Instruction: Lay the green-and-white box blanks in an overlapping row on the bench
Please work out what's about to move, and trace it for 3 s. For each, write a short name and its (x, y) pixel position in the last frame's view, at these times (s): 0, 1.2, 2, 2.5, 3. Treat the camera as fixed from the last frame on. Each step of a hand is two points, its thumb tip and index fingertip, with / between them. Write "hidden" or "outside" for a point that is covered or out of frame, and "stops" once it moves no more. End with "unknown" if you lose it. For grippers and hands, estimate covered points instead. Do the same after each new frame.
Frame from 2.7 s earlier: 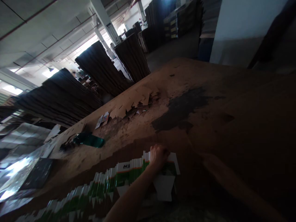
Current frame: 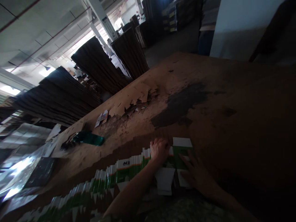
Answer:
green-and-white box blank: (184, 161) (165, 168) (162, 172) hidden hidden
green-and-white box blank: hidden (212, 159) (186, 159) (170, 159) (165, 169)
left hand: (170, 146)/(169, 147) (166, 144)/(167, 145) (174, 152)/(171, 140) (165, 139)/(164, 133) (166, 146)/(166, 147)

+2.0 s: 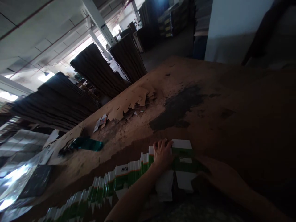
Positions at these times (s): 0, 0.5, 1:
green-and-white box blank: (188, 162) (172, 162) (167, 172)
left hand: (175, 154)/(173, 142) (166, 141)/(165, 135) (167, 148)/(168, 149)

